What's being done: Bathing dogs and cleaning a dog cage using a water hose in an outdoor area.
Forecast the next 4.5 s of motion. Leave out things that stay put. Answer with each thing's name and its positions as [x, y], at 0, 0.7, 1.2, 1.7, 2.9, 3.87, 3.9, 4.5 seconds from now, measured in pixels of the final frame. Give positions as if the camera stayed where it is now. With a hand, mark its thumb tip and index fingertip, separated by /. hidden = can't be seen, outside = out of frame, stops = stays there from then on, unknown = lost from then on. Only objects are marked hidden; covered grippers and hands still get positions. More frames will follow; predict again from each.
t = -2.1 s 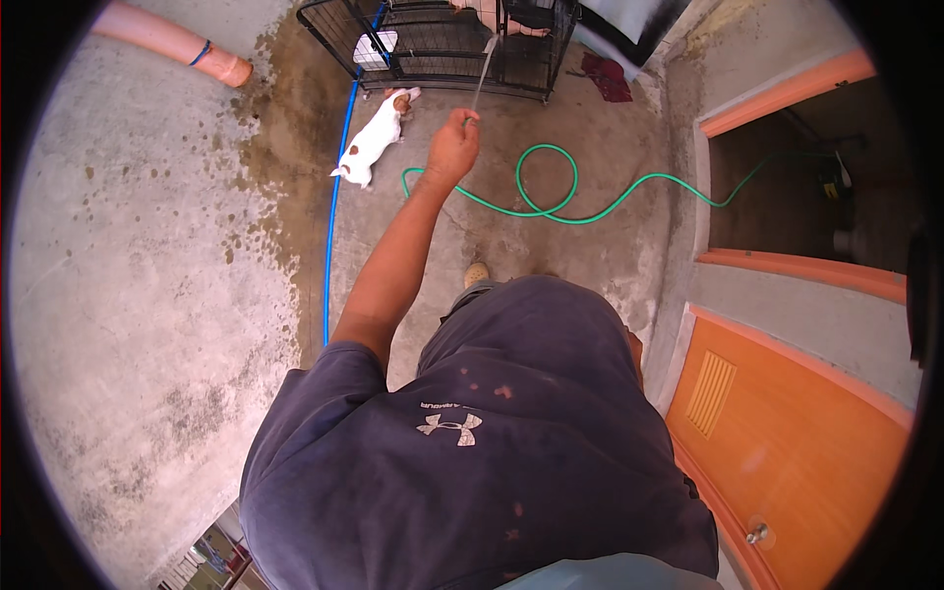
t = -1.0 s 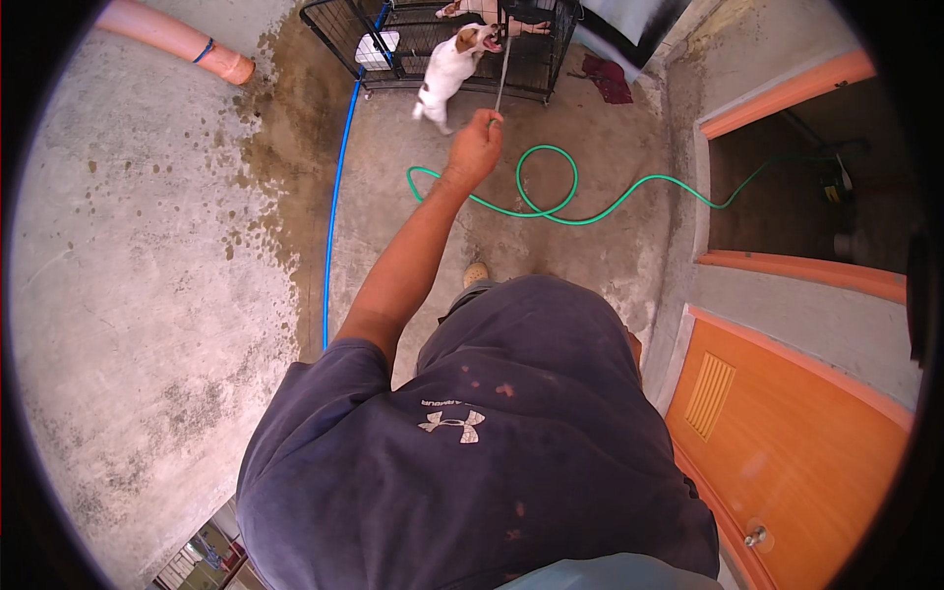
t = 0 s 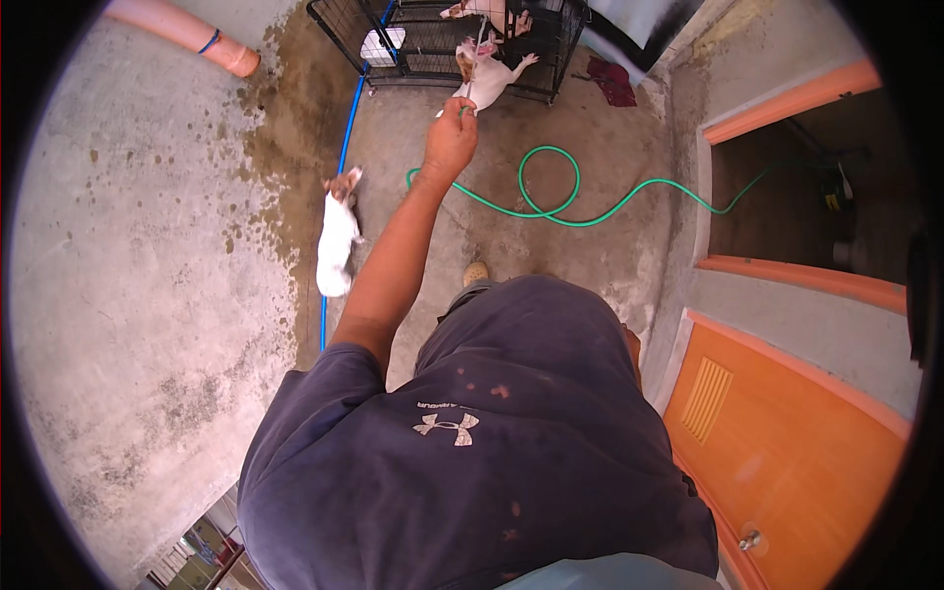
green garden hose: [547, 215] [541, 214] [531, 213] [546, 218] [602, 263] [633, 270] stops
left hand: [468, 112]/[468, 104] [461, 104]/[460, 98] [468, 108]/[468, 102] [483, 128]/[482, 120] [578, 222]/[576, 214] [624, 237]/[619, 227] [623, 237]/[619, 227] [615, 235]/[611, 226]
right hand: [617, 324]/[613, 334] [621, 326]/[613, 336] [616, 331]/[609, 342] [633, 338]/[626, 348] [668, 346]/[663, 355] [686, 314]/[679, 324] stops

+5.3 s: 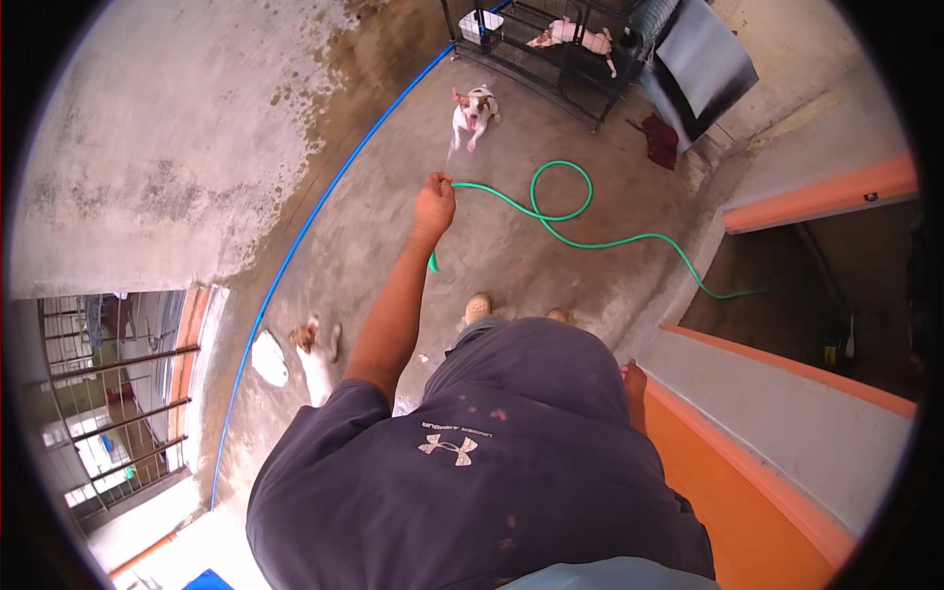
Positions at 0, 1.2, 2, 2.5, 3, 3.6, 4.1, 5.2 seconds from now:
green garden hose: [541, 218] [539, 220] [535, 226] [457, 275] [427, 317] [452, 294] [473, 287] [469, 288]
left hand: [447, 181]/[446, 178] [381, 164]/[383, 163] [321, 178]/[320, 184] [257, 256]/[256, 261] [368, 212]/[358, 214] [353, 207]/[350, 200] [443, 163]/[441, 159] [455, 133]/[454, 132]
right hand: [631, 358]/[620, 367] [626, 356]/[619, 365] [628, 354]/[617, 364] [628, 343]/[628, 351] [622, 287]/[624, 298] [621, 301]/[623, 303] [624, 332]/[620, 343] [630, 332]/[621, 345]

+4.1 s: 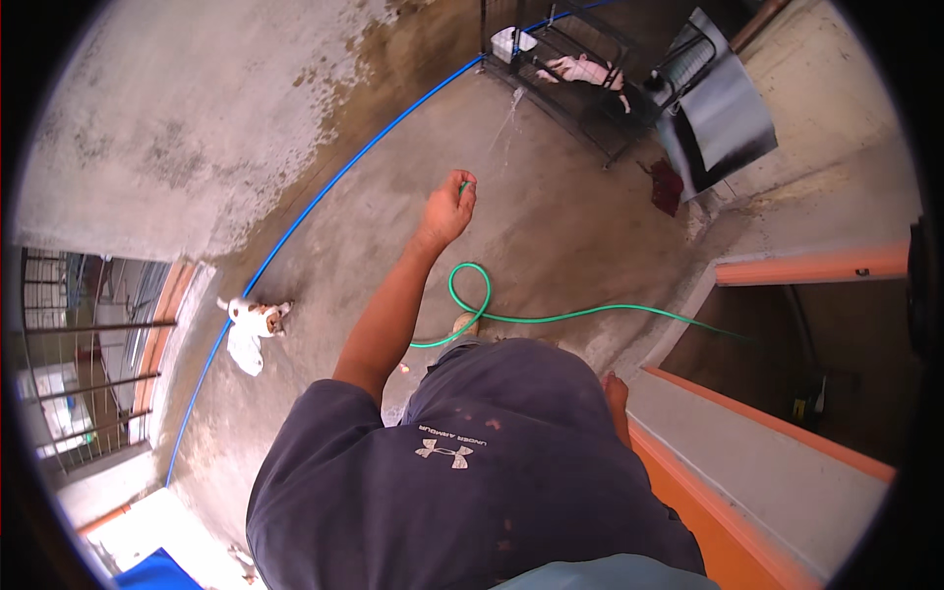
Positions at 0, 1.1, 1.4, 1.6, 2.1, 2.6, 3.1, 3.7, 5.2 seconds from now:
green garden hose: [481, 314] [479, 316] [477, 317] [477, 315] [474, 324] [476, 339] [442, 348] [448, 347] [466, 358]
left hand: [471, 186]/[469, 181] [491, 159]/[489, 157] [489, 159]/[488, 154] [498, 161]/[495, 155] [539, 126]/[538, 120] [565, 15]/[561, 20] outside outside outside

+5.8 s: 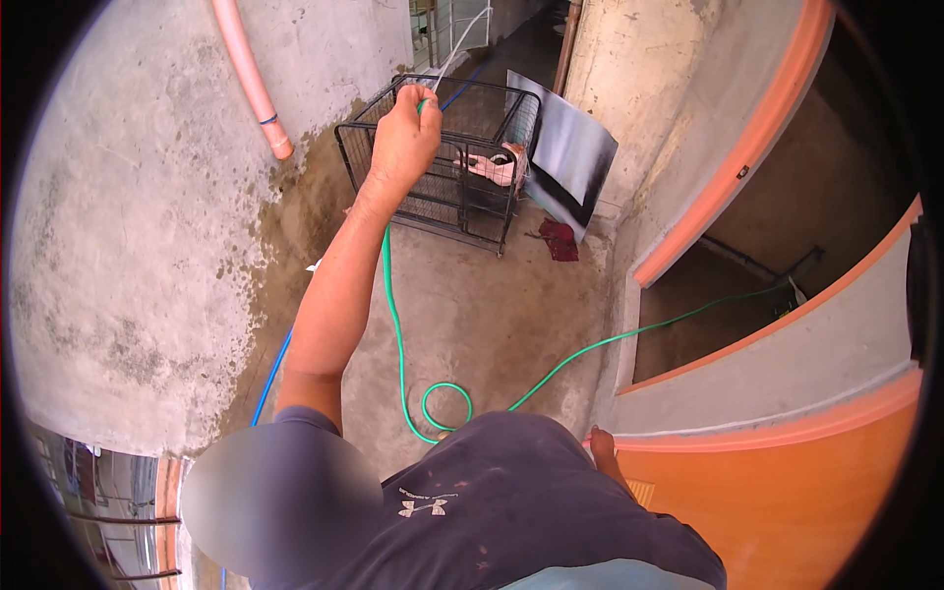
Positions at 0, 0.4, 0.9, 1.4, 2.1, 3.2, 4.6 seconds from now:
green garden hose: [416, 432] [420, 426] [430, 413] [429, 418] [424, 419] [472, 383] [483, 203]
left hand: [430, 102]/[426, 96] [438, 106]/[435, 101] [447, 102]/[439, 101] [447, 100]/[442, 98] [451, 86]/[447, 83] [440, 81]/[434, 91] [480, 54]/[474, 55]
right hand: [591, 425]/[586, 436] [587, 428]/[582, 438] [583, 428]/[577, 435] [587, 424]/[579, 435] [594, 421]/[585, 434] [587, 470]/[579, 483] [616, 341]/[608, 353]

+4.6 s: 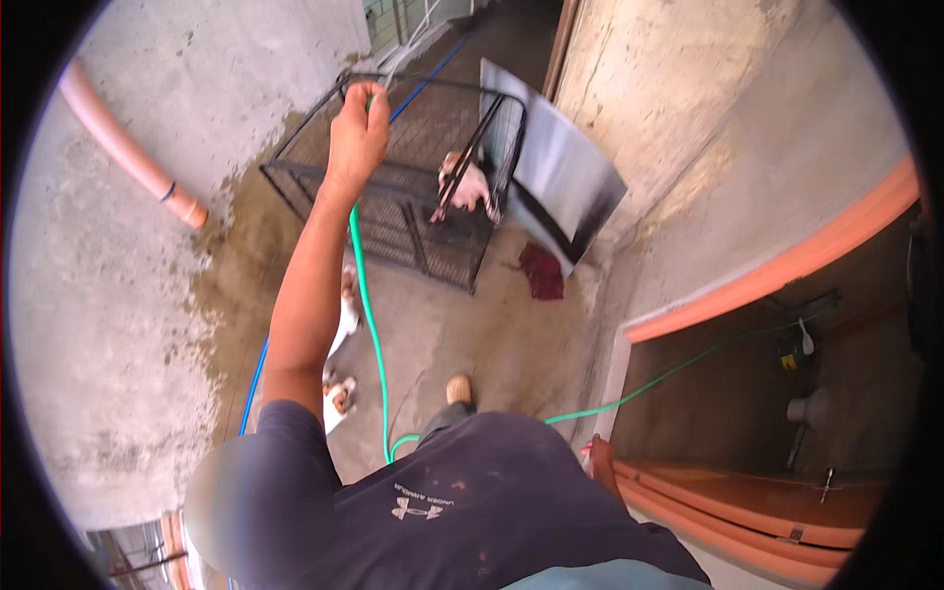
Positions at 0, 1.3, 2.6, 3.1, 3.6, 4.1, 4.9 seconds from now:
green garden hose: [385, 398] [507, 183] [475, 131] [480, 17] [455, 94] stops
left hand: [380, 93]/[375, 92] [497, 24]/[494, 26] [493, 13]/[491, 14] [486, 11]/[484, 12] outside stops
right hand: [595, 433]/[584, 443] outside outside stops

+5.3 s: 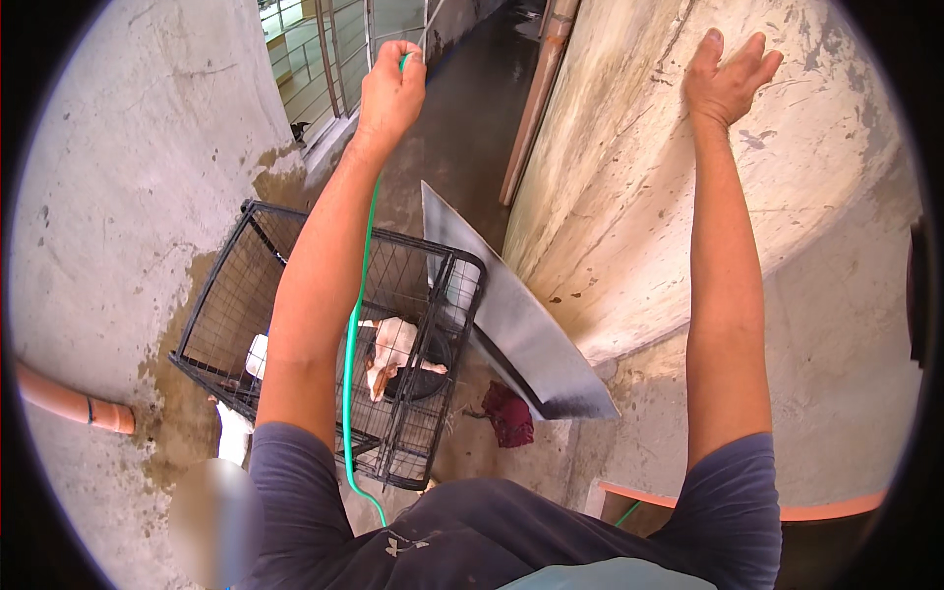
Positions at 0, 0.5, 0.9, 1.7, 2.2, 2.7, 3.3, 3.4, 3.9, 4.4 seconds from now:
green garden hose: [348, 376] [348, 384] [348, 397] [351, 369] [351, 369] [386, 279] [335, 472] [336, 468] [347, 469] [348, 473]
left hand: [417, 52]/[412, 50] [421, 54]/[415, 51] [423, 53]/[416, 51] [417, 60]/[411, 60] [415, 67]/[409, 66] [399, 148]/[398, 149] [430, 251]/[429, 250] [436, 259]/[435, 259] [442, 290]/[442, 288] [440, 293]/[438, 289]

